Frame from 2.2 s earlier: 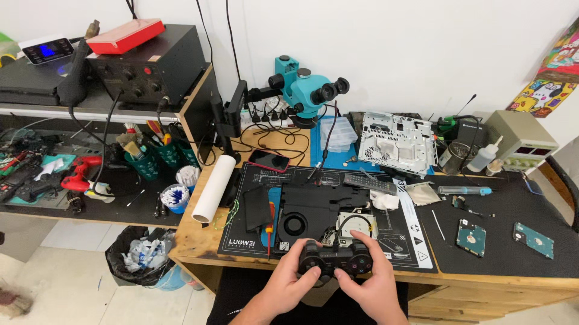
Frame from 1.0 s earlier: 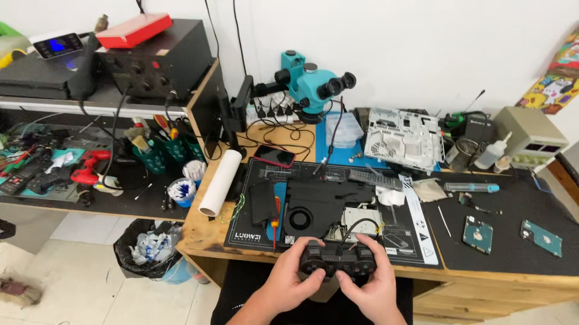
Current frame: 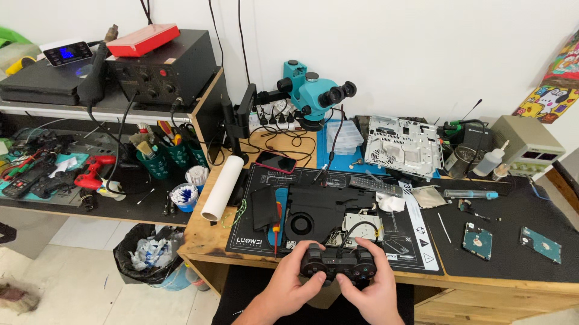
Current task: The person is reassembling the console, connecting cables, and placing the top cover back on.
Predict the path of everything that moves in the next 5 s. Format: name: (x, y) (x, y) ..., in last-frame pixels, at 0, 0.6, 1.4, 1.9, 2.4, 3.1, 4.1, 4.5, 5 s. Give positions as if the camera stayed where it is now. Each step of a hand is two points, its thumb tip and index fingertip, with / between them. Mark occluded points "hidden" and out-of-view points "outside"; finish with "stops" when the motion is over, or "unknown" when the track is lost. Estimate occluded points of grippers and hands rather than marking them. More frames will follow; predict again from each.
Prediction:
black wired game controller: (338, 264) (338, 264) (340, 275) (345, 275) (340, 258) (337, 265) (337, 279) (336, 269) (339, 269)
left hand: (323, 274)/(324, 251) (321, 270)/(315, 232) (327, 285)/(323, 245) (331, 285)/(328, 247) (326, 272)/(321, 235) (332, 287)/(319, 240) (336, 298)/(322, 255) (333, 287)/(319, 240) (317, 256)/(324, 232)
right hand: (340, 275)/(357, 239) (364, 269)/(362, 236) (343, 284)/(362, 249) (346, 283)/(367, 250) (345, 273)/(360, 239) (338, 284)/(356, 246) (355, 281)/(357, 260) (356, 271)/(357, 252) (368, 268)/(355, 252)

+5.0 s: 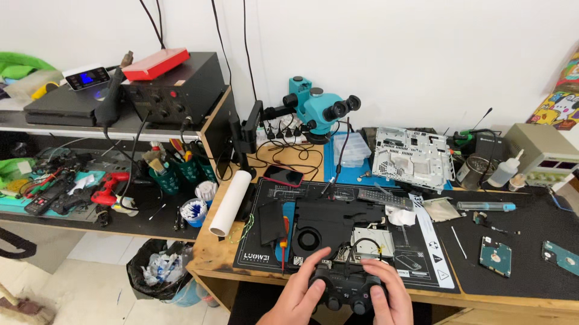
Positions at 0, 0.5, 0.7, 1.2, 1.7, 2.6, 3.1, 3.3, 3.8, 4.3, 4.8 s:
black wired game controller: (346, 286) (345, 284) (344, 285) (340, 286) (341, 286) (343, 284) (344, 286) (344, 286) (345, 294) stops
left hand: (323, 273)/(331, 248) (324, 278)/(332, 259) (328, 281)/(334, 261) (321, 282)/(330, 264) (318, 289)/(327, 265) (323, 281)/(331, 263) (326, 282)/(331, 267) (322, 288)/(330, 267) (325, 293)/(328, 268) (324, 299)/(327, 276) (322, 299)/(325, 277)
right hand: (377, 286)/(363, 268) (362, 282)/(357, 259) (357, 276)/(352, 259) (355, 280)/(350, 265) (363, 282)/(351, 267) (356, 279)/(351, 267) (358, 280)/(352, 266) (358, 287)/(354, 268) (363, 294)/(360, 278) (357, 298)/(358, 278) (342, 302)/(352, 273)

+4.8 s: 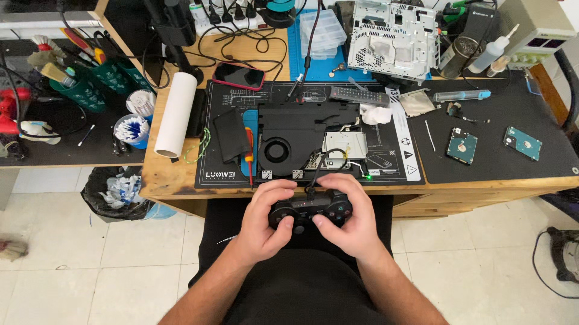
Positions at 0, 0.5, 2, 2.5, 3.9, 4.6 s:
black wired game controller: (310, 209) (308, 208) (309, 199) (309, 196) (309, 196) (313, 211)
left hand: (291, 216)/(292, 193) (281, 219)/(291, 192) (287, 209)/(293, 182) (288, 201)/(295, 178) (288, 202)/(295, 177) (289, 215)/(295, 192)
right hand: (312, 215)/(322, 185) (310, 214)/(321, 184) (313, 202)/(320, 174) (312, 200)/(319, 172) (313, 201)/(319, 173) (317, 213)/(324, 187)

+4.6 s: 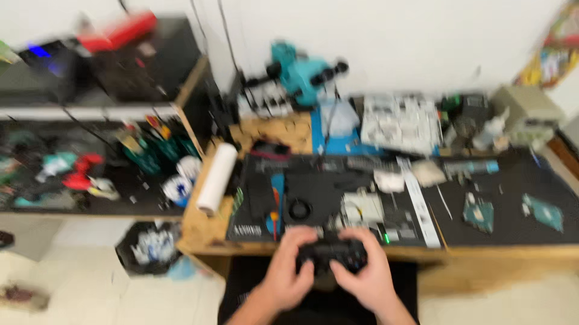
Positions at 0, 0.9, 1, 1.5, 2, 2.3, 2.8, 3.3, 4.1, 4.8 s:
black wired game controller: (331, 254) (330, 255) (331, 256) (348, 273) (338, 261) (339, 263) (339, 266) (339, 269) (335, 270) (335, 270)
left hand: (309, 256)/(314, 234) (310, 264)/(315, 236) (314, 271)/(316, 242) (291, 259)/(286, 254) (281, 237)/(275, 238) (288, 239)/(279, 247) (294, 239)/(284, 253) (288, 235)/(278, 248) (286, 240)/(279, 245) (299, 206)/(294, 191)
right hand: (335, 257)/(341, 232) (330, 259)/(342, 234) (332, 263)/(342, 235) (350, 276)/(351, 251) (341, 264)/(340, 242) (342, 263)/(339, 243) (343, 268)/(341, 247) (341, 270)/(341, 249) (340, 275)/(338, 251) (338, 274)/(338, 249)

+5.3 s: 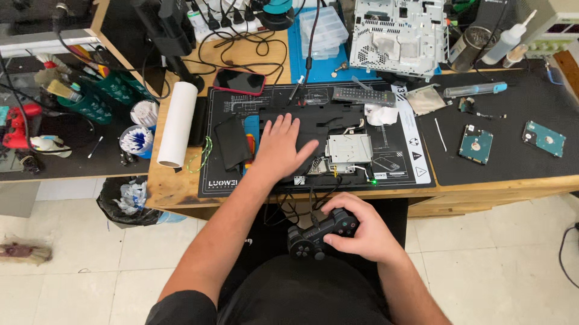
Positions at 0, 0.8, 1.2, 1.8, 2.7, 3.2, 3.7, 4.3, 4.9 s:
left hand: (317, 143)/(297, 121) (319, 117)/(305, 101) stops

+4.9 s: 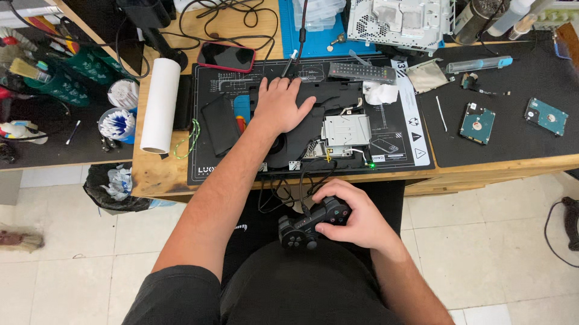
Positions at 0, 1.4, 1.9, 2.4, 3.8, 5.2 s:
left hand: (315, 96)/(299, 80) (315, 94)/(299, 74) (333, 97)/(305, 77) (331, 95)/(304, 80) (303, 82)/(286, 87) (266, 84)/(264, 91)

